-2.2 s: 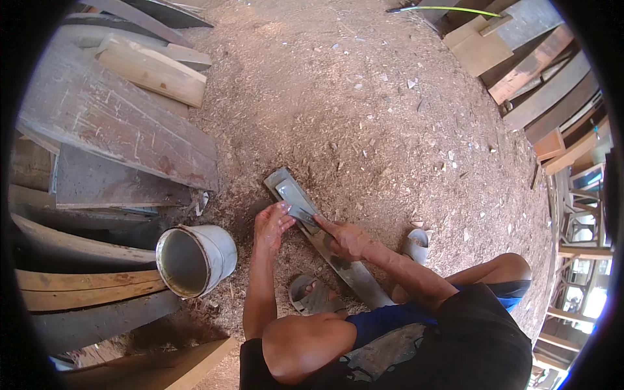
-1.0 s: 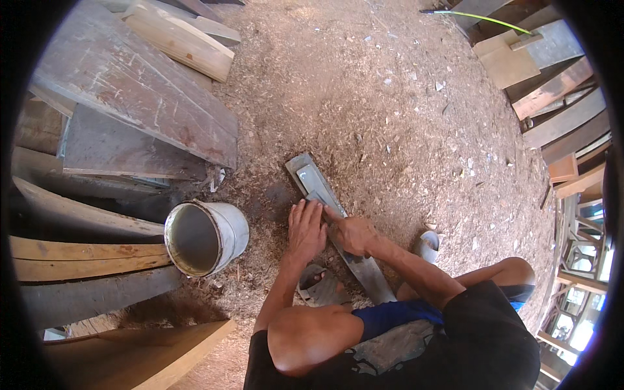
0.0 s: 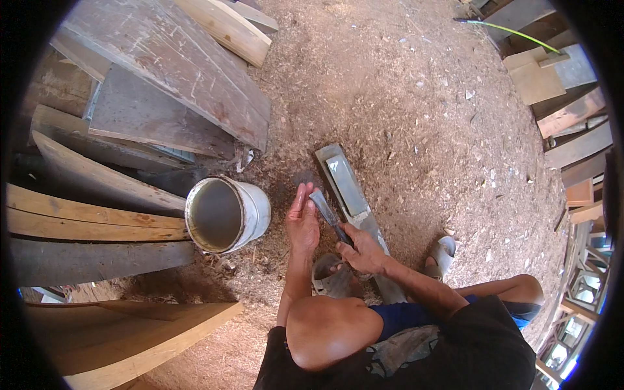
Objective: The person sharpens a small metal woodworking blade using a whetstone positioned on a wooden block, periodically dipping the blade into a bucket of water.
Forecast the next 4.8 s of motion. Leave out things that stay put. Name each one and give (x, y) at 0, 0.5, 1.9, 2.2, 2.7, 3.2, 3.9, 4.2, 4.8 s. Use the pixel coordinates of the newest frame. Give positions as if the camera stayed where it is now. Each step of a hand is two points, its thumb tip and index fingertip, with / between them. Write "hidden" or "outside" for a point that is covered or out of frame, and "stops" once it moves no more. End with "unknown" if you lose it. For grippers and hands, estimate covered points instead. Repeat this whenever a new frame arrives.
metal chisel with dark handle: (333, 221) (334, 227) (359, 211) (367, 231) (365, 230) (360, 213) (350, 191) (349, 190) (349, 156)
left hand: (307, 201)/(306, 186) (309, 201)/(310, 186) (322, 190)/(309, 176) (353, 225)/(359, 206) (353, 216)/(353, 205) (351, 204)/(349, 192) (347, 188)/(346, 175) (345, 183)/(342, 171) (336, 158)/(335, 142)
right hand: (340, 246)/(338, 230) (335, 246)/(335, 242) (363, 224)/(357, 198) (365, 243)/(368, 212) (363, 234)/(362, 206) (362, 226)/(362, 195) (357, 206)/(355, 177) (353, 202)/(355, 170) (351, 169)/(350, 147)

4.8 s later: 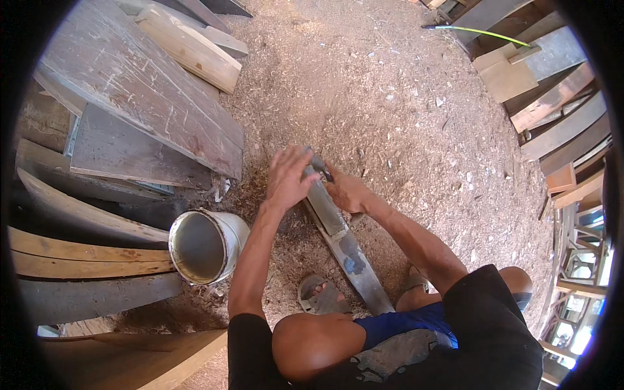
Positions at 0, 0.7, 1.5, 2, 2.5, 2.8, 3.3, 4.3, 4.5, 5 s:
metal chisel with dark handle: (327, 175) (330, 206) (329, 217) (324, 234) (322, 235) (314, 243) (315, 241) (317, 240) (322, 245) (344, 241)
left hand: (314, 179)/(311, 163) (326, 210)/(320, 181) (325, 222)/(320, 195) (300, 215)/(300, 213) (287, 218)/(294, 210) (290, 218)/(286, 204) (293, 217)/(294, 205) (292, 219)/(287, 206) (294, 220)/(284, 208) (324, 231)/(318, 211)
right hand: (330, 189)/(327, 166) (335, 210)/(327, 185) (337, 224)/(330, 196) (333, 246)/(328, 220) (330, 249)/(327, 229) (318, 257)/(315, 247) (319, 253)/(317, 246) (320, 257)/(318, 246) (328, 257)/(321, 235) (352, 251)/(347, 232)

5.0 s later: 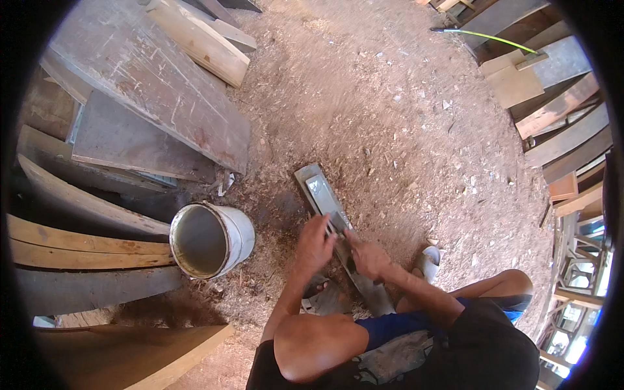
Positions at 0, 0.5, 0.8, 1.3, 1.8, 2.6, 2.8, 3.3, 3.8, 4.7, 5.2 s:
metal chisel with dark handle: (346, 241) (351, 245) (340, 166) (337, 199) (341, 233) (379, 199) (390, 197) (479, 179) (486, 178) (381, 163) (381, 176)
gray-green rectangular whetstone: (325, 200) (325, 200) (325, 200) (325, 200) (325, 200) (325, 200) (325, 200) (324, 170) hidden hidden hidden
long gray wooden whetstone holder plank: (346, 253) (346, 253) (346, 253) (346, 253) (346, 253) (346, 253) (346, 253) (367, 212) (371, 112) (58, 287) (69, 238)
left hand: (327, 230)/(320, 210) (338, 242)/(343, 222) (308, 183)/(308, 155) (208, 233)/(205, 231) (314, 243)/(326, 220) (365, 284)/(383, 270) (362, 284)/(378, 272) (378, 260)/(401, 246) (392, 151)/(360, 69) (65, 298)/(42, 306) (79, 229)/(60, 258)
right hand: (354, 252)/(349, 232) (351, 251)/(347, 230) (343, 181)/(343, 164) (347, 208)/(338, 184) (350, 244)/(344, 223) (374, 209)/(376, 205) (389, 201)/(386, 199) (479, 177)/(470, 172) (490, 174)/(482, 172) (377, 159)/(373, 163) (377, 173)/(373, 175)

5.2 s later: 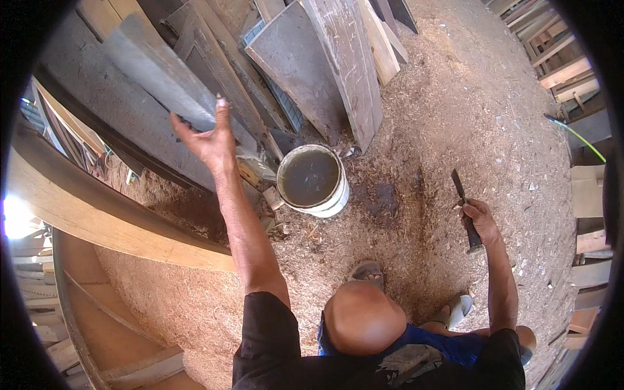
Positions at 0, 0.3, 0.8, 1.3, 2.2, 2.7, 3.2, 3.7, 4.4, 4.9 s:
metal chisel with dark handle: (465, 209) (455, 212) (452, 217) (450, 213) (434, 223) (431, 225) (433, 227) (428, 232) stops
gray-green rectangular whetstone: hidden hidden hidden (256, 234) (261, 191) (263, 201) (265, 199) (253, 172) (253, 170) (260, 167)
long gray wooden whetstone holder plank: (195, 105) (216, 86) (225, 88) stops
left hand: (222, 101)/(175, 113) (241, 94)/(189, 95) (244, 126)/(219, 124) (273, 223)/(277, 227) (254, 190)/(254, 186) (240, 195)/(269, 181) (263, 190)/(261, 184) (262, 174)/(253, 167) (255, 174)/(252, 162) (258, 172)/(259, 160)
right hand: (464, 205)/(459, 206) (455, 208)/(451, 213) (451, 215)/(447, 220) (450, 208)/(446, 214) (434, 220)/(430, 223) (430, 223)/(427, 226) (432, 227)/(428, 228) (427, 232)/(424, 233) (424, 231)/(422, 239) (427, 231)/(425, 239)

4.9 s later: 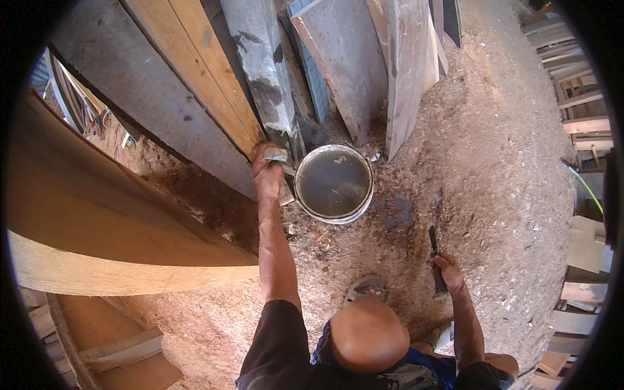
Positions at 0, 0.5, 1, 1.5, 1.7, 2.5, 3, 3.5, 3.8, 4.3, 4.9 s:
metal chisel with dark handle: (436, 257) (435, 260) (434, 255) (444, 259) (438, 259) (439, 261) (444, 261) (413, 237) (399, 218) (416, 230) (364, 41)
gray-green rectangular whetstone: (278, 158) (281, 148) (280, 148) (279, 143) (276, 145) hidden hidden (278, 143) (276, 147) (278, 145) (281, 145)
left hand: (272, 161)/(276, 149) (283, 160)/(269, 146) (293, 152)/(268, 144) (293, 148)/(268, 145) (290, 148)/(265, 144) (285, 141)/(264, 133) (286, 144)/(266, 136) (291, 146)/(262, 135) (289, 147)/(262, 141) (293, 144)/(261, 133) (297, 145)/(274, 133)
right hand: (436, 255)/(433, 262) (436, 258)/(432, 265) (436, 254)/(431, 259) (444, 257)/(439, 261) (439, 258)/(435, 263) (441, 258)/(437, 266) (444, 260)/(439, 266) (407, 239)/(411, 234) (391, 223)/(395, 221) (414, 232)/(419, 224) (330, 49)/(349, 42)

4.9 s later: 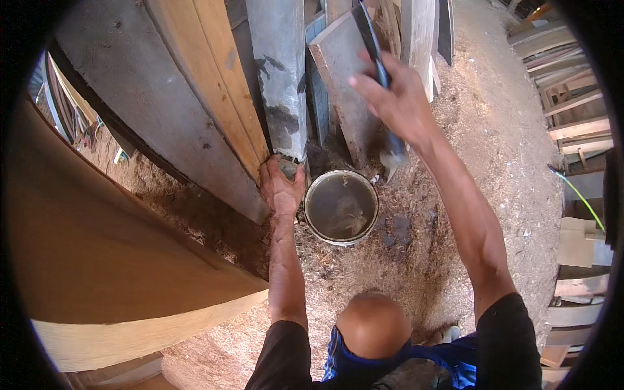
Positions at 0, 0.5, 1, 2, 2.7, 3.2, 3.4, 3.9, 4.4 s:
metal chisel with dark handle: (381, 73) (333, 65) (360, 74) (388, 92) (374, 87) (369, 89) (371, 89) (367, 93) (365, 92)
gray-green rectangular whetstone: (288, 169) (293, 171) (298, 172) (302, 181) (272, 195) (280, 182) (283, 178) (298, 187) (285, 196)
long gray wooden whetstone holder plank: (280, 70) (282, 75) (310, 77) (328, 94) (313, 93) (306, 97) (310, 95) (307, 93) (304, 95)
left hand: (301, 169)/(278, 157) (302, 175)/(277, 165) (306, 180)/(287, 171) (299, 204)/(278, 193) (287, 202)/(272, 191) (293, 190)/(275, 177) (297, 187)/(278, 174) (290, 190)/(274, 180) (287, 203)/(279, 197)
right hand: (351, 81)/(364, 71) (290, 46)/(312, 41) (320, 61)/(327, 52) (356, 67)/(362, 57) (331, 61)/(342, 60) (326, 63)/(338, 61) (329, 62)/(340, 58) (324, 64)/(330, 59) (326, 64)/(328, 55)

